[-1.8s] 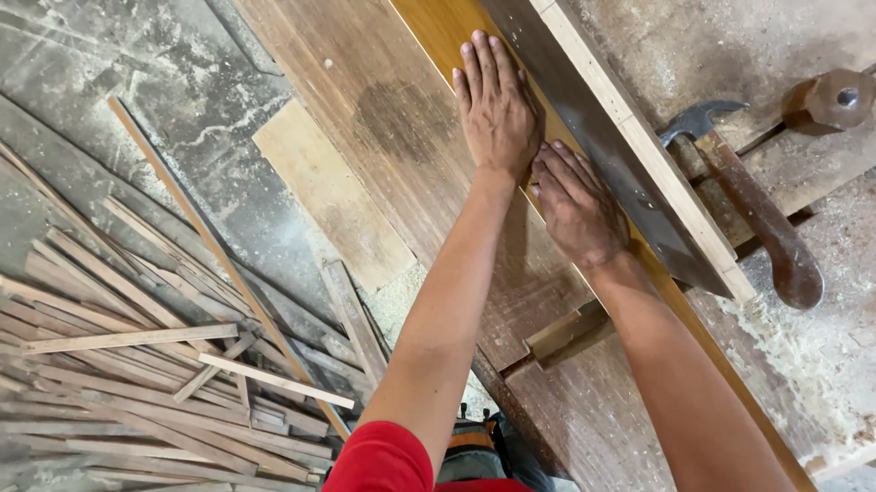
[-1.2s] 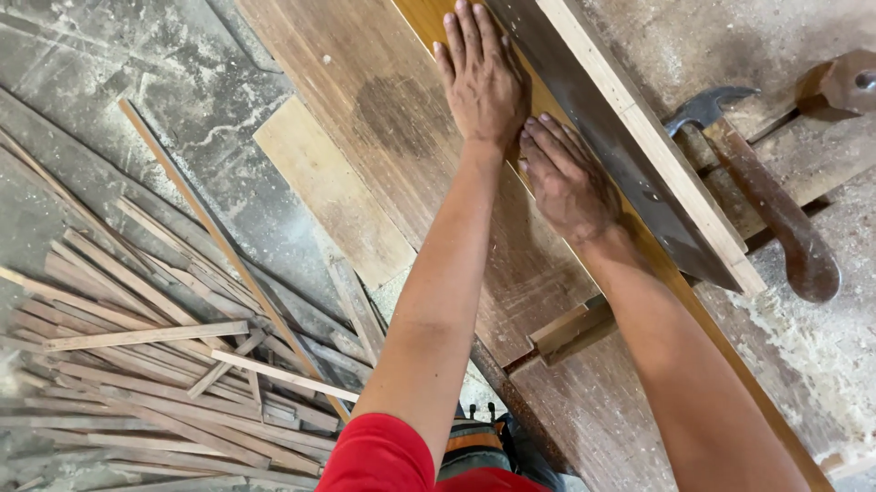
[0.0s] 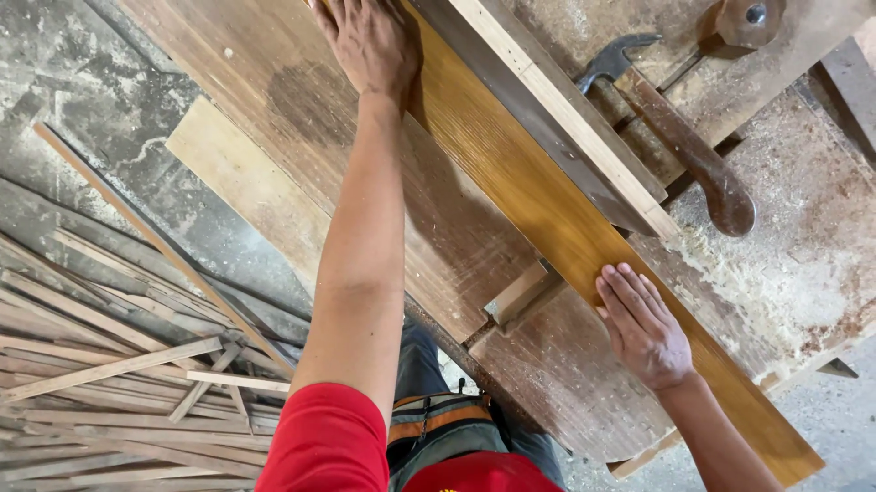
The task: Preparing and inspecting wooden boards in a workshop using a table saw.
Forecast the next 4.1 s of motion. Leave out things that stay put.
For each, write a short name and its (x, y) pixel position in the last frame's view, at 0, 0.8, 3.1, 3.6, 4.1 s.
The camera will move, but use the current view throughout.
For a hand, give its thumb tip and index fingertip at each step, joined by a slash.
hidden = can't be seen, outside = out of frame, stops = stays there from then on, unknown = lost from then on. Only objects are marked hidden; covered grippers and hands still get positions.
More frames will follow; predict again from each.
long golden varnished wooden board: (513, 171) (474, 135) (450, 107) (441, 100) (445, 93)
left hand: (377, 16)/outside outside unknown
right hand: (600, 305)/(601, 278) (576, 285)/(577, 254) (514, 233)/(519, 195) (510, 221)/(512, 186) (505, 210)/(509, 176)

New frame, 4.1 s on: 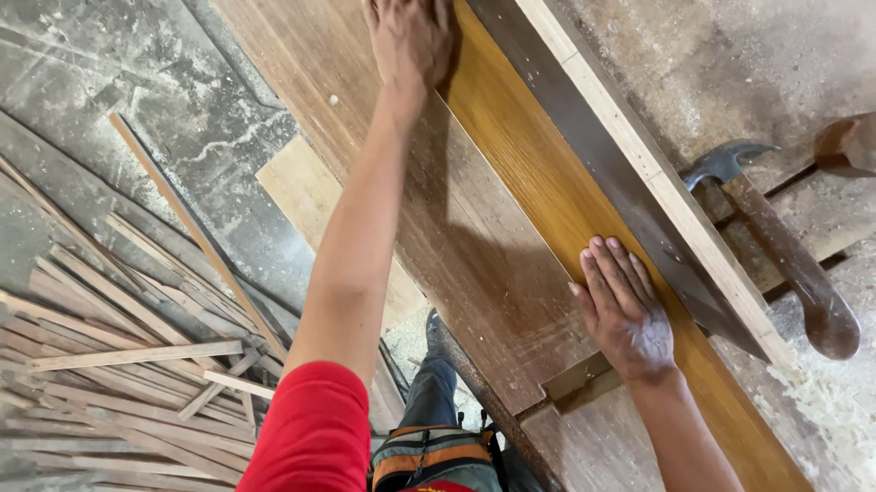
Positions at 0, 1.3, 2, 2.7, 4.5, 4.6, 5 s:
long golden varnished wooden board: (534, 157) (579, 189) (564, 191) (586, 223) (569, 204) (571, 208) (594, 229)
right hand: (576, 286)/(586, 252) (564, 263)/(575, 226) (551, 265)/(568, 220) (641, 382)/(654, 346) (611, 327)/(616, 297) stops

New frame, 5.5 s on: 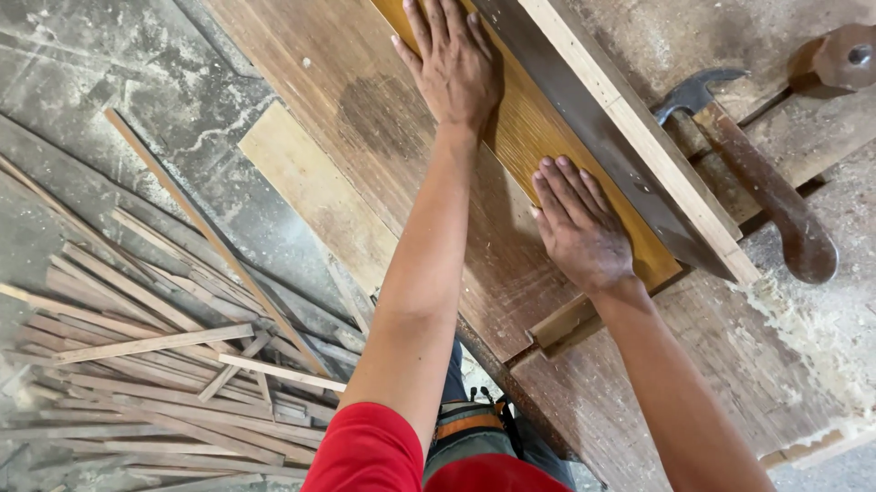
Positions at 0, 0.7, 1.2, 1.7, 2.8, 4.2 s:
long golden varnished wooden board: (520, 123) (517, 120) (506, 96) (489, 85) (485, 62) (466, 30)
left hand: (470, 17)/outside (450, 24)/outside (429, 18)/outside (429, 6)/outside outside outside
right hand: (535, 215)/(539, 176) (533, 215)/(536, 169) (520, 193)/(525, 147) (510, 173)/(510, 127) (501, 149)/(501, 105) (486, 127)/(486, 80)

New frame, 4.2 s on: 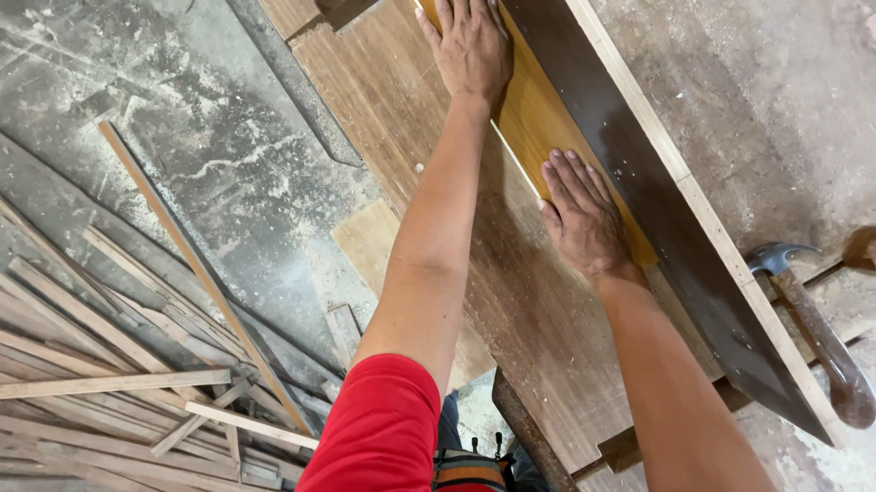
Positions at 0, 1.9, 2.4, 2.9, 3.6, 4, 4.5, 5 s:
long golden varnished wooden board: (534, 109) (518, 82) (501, 40) (441, 43) (447, 161) (502, 458) outside outside
right hand: (541, 203)/(547, 160) (526, 171)/(532, 129) (524, 134)/(524, 88) (459, 142)/(471, 102) (439, 271)/(453, 228) outside outside outside

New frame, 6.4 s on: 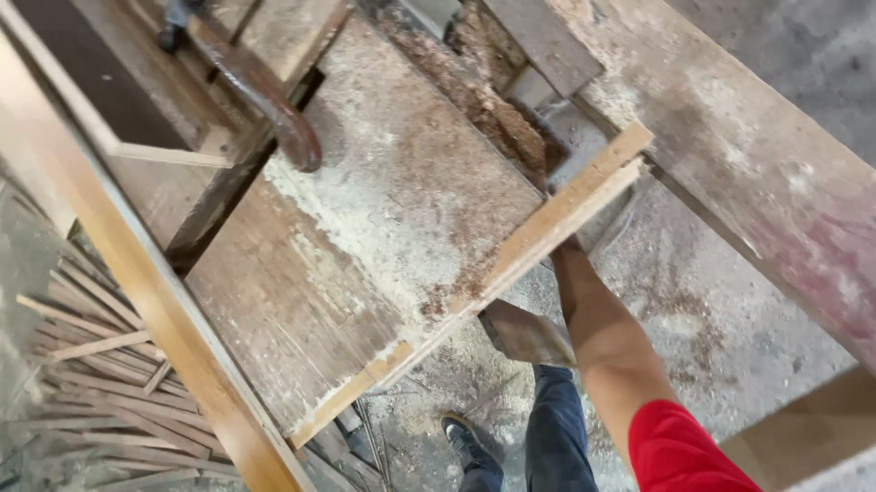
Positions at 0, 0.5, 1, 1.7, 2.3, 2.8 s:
long golden varnished wooden board: hidden (109, 372) outside outside outside outside
claw hammer with wooden handle: (246, 79) (246, 79) (246, 79) (323, 180) (312, 312) (293, 406)
right hand: (573, 211)/(567, 209) (597, 340)/(602, 319) outside (231, 412)/(252, 379) outside outside

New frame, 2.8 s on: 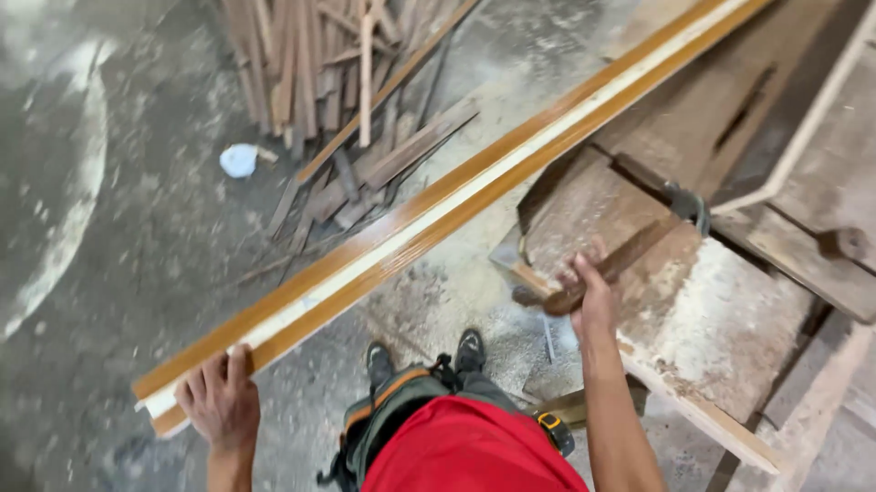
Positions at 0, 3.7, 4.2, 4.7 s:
long golden varnished wooden board: (472, 184) (229, 230) (156, 310) (161, 302)
claw hammer with wooden handle: (623, 256) (297, 215) (223, 304) (206, 282)
left hand: (232, 364)/(239, 350) outside unknown
right hand: (579, 261)/(594, 241) (278, 265)/(270, 261) (221, 344)/(212, 347) (206, 321)/(199, 322)

